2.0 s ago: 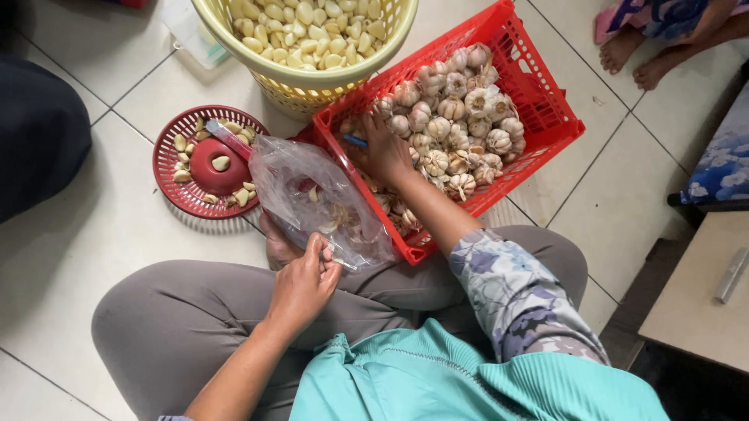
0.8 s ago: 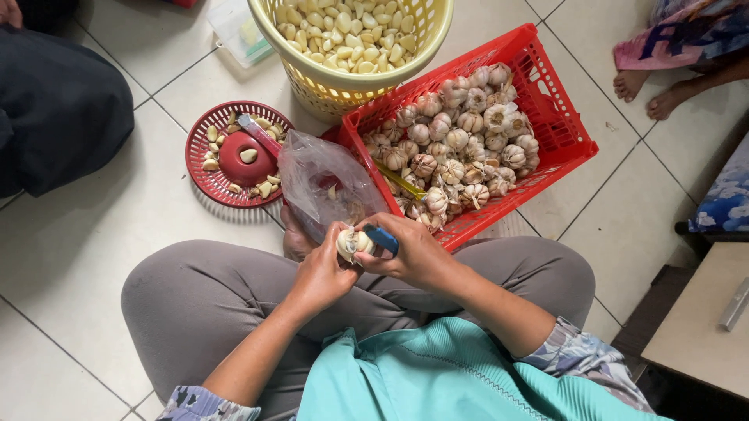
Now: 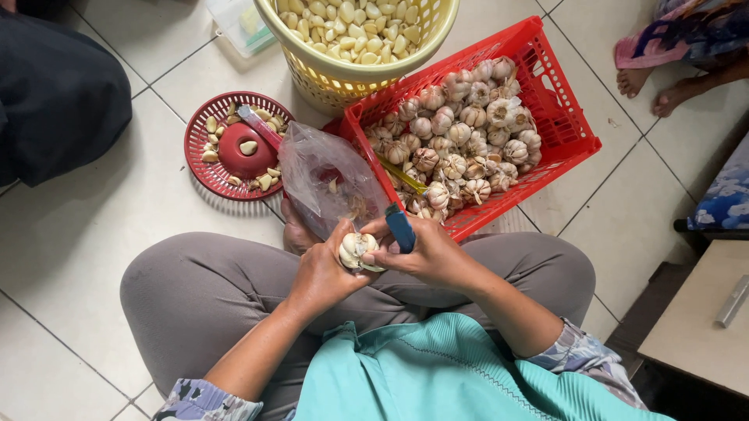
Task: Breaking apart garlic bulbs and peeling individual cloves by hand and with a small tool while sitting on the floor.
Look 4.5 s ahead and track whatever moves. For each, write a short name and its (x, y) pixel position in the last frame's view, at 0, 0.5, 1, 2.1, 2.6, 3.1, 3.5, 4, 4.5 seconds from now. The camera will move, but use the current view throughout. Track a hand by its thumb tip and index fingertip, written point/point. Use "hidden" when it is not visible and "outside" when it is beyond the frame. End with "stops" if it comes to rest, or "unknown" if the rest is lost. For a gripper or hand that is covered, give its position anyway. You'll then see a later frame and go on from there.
blue-handled cutter knife: (399, 229) (386, 252) (404, 230) (382, 257) (394, 258) (404, 259) (452, 166) (436, 213) (390, 245)
garlic bulb with long stem: (359, 250) (351, 249) (352, 249) (362, 261) (369, 266) (376, 275) (429, 175) stops
left hand: (377, 273)/(355, 241) (370, 270)/(351, 243) (372, 270)/(351, 243) (378, 289)/(367, 249) (384, 291)/(383, 254) (382, 297)/(389, 274) (362, 263)/(381, 242) (361, 262)/(373, 237) (358, 260)/(364, 256)
right hand: (370, 262)/(368, 231) (366, 258)/(367, 239) (380, 234)/(363, 229) (378, 275)/(371, 256) (386, 274)/(374, 261) (400, 276)/(378, 266) (440, 184)/(444, 190) (401, 216)/(385, 190) (366, 247)/(347, 225)

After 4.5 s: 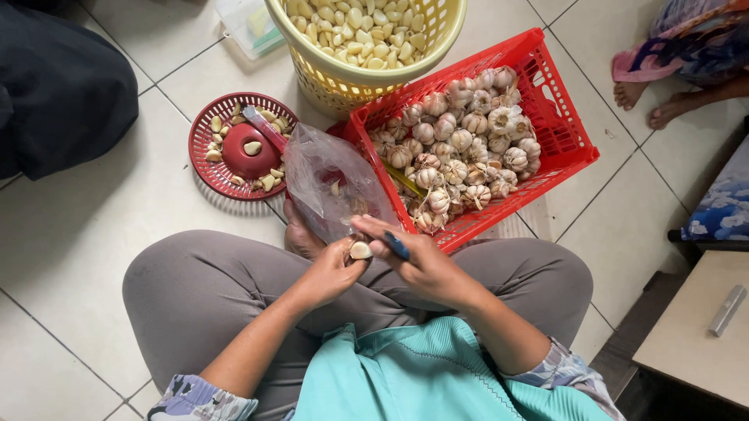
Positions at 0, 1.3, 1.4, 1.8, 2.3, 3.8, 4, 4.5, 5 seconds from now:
blue-handled cutter knife: (396, 246) (386, 254) (386, 253) (388, 263) (448, 213) (381, 278) (378, 277) (381, 274) (397, 260)
small bunch of garlic cloves: (360, 250) (345, 251) (347, 253) (353, 275) (350, 262) (341, 259) (342, 260) (346, 262) (351, 270)
left hand: (360, 262)/(367, 257) (363, 259)/(362, 272) (365, 261)/(364, 273) (366, 284)/(367, 284) (367, 272)/(375, 289) (351, 275)/(358, 277) (364, 277)/(366, 286) (370, 275)/(369, 290) (372, 287)/(356, 293)
right hand: (371, 247)/(353, 225) (359, 265)/(360, 255) (359, 269)/(363, 263) (362, 285)/(367, 276) (444, 185)/(408, 176) (365, 287)/(345, 256) (364, 285)/(350, 259) (366, 274)/(350, 262) (373, 259)/(358, 245)

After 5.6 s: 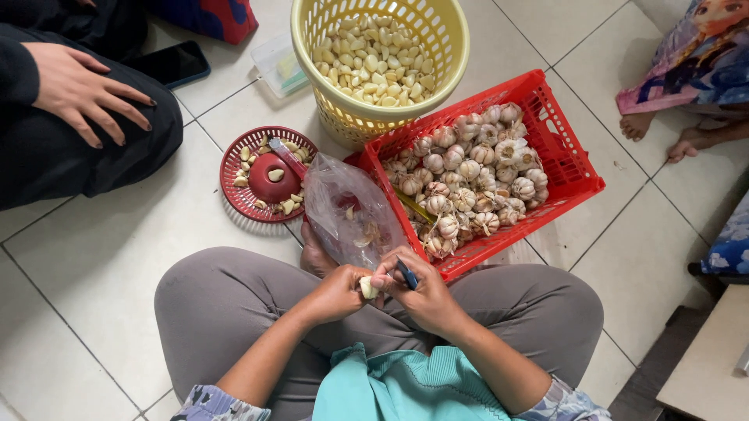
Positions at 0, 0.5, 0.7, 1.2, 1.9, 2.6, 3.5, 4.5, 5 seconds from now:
blue-handled cutter knife: (406, 275) (389, 286) (396, 278) (387, 295) (394, 249) (402, 243) (403, 276) (389, 285) (390, 286)
left hand: (380, 297)/(377, 301) (384, 290)/(379, 290) (379, 286)/(381, 287) (379, 285)/(378, 277) (379, 296)/(381, 307) (380, 302)/(382, 309) (382, 284)/(383, 284) (363, 289)/(378, 265) (365, 293)/(379, 268)
right hand: (369, 282)/(373, 283) (370, 277)/(370, 275) (375, 270)/(377, 267) (366, 279)/(363, 278) (378, 245)/(372, 234) (387, 247)/(389, 234) (373, 286)/(368, 268) (376, 295)/(363, 267) (373, 297)/(365, 272)

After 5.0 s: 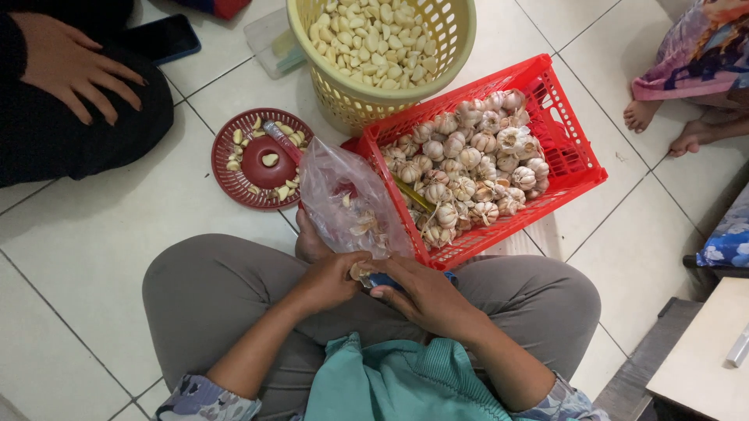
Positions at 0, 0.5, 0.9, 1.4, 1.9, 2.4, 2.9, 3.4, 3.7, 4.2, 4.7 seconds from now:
blue-handled cutter knife: (386, 281) (383, 277) (385, 277) (392, 278) (391, 282) (393, 278) (392, 281) (393, 280) (392, 278) (381, 276) (409, 261)
left hand: (361, 285)/(375, 260) (360, 279)/(373, 257) (361, 281)/(372, 257) (364, 280)/(379, 262) (366, 285)/(377, 281) (367, 285)/(375, 288) (373, 288)/(373, 287) (367, 287)/(362, 294) (370, 286)/(366, 291) (360, 287)/(359, 289) (363, 274)/(367, 264)
right hand: (369, 291)/(361, 266) (370, 287)/(362, 269) (371, 283)/(365, 268) (378, 285)/(364, 265) (375, 292)/(366, 273) (374, 287)/(370, 276) (380, 292)/(366, 276) (373, 291)/(366, 278) (372, 287)/(370, 276) (374, 276)/(362, 272) (372, 271)/(374, 259)

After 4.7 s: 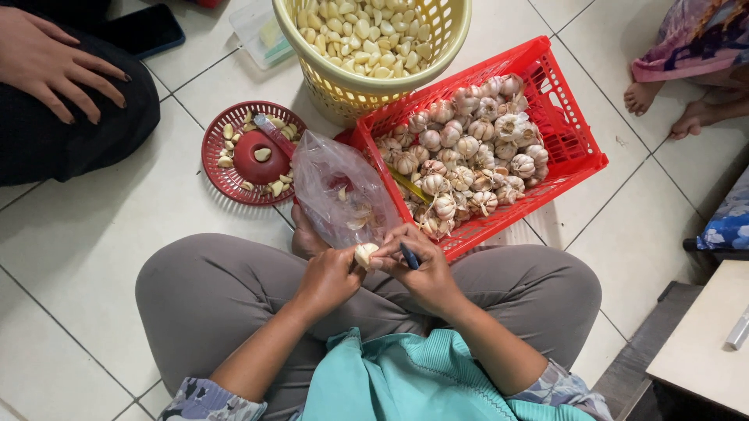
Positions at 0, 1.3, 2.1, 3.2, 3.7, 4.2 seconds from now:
blue-handled cutter knife: (408, 255) (396, 269) (400, 272) (396, 272) (392, 283) (398, 270)
small bunch of garlic cloves: (365, 254) (362, 250) (360, 270) (358, 267) (357, 277) (360, 278)
left hand: (363, 268)/(366, 258) (372, 265)/(375, 259) (365, 282)/(377, 277) (358, 276)/(370, 275) (357, 282)/(368, 281) (360, 285)/(373, 283)
right hand: (372, 266)/(373, 254) (368, 254)/(367, 247) (373, 266)/(374, 266) (370, 274)/(369, 270) (366, 281)/(370, 279) (374, 274)/(368, 273)

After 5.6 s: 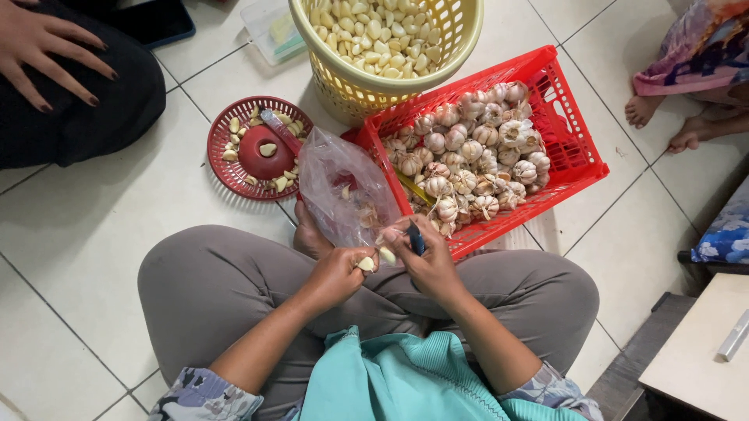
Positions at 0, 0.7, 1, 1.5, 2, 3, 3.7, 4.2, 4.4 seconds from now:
blue-handled cutter knife: (415, 239) (418, 258) (428, 255) (441, 247) (410, 270) (405, 261) (410, 265) (404, 272) (400, 277)
left hand: (363, 270)/(372, 273) (374, 264)/(372, 266) (370, 262)/(388, 258) (365, 270)/(374, 261) (379, 264)/(367, 260) (365, 261)/(393, 236) (377, 260)/(384, 257) (370, 265)/(391, 248) (377, 264)/(384, 259)
right hand: (385, 236)/(393, 250) (383, 251)/(381, 243) (395, 249)/(392, 241) (404, 244)/(404, 237) (372, 280)/(371, 257) (380, 257)/(382, 258) (381, 264)/(366, 255) (376, 274)/(368, 252) (371, 277)/(361, 254)

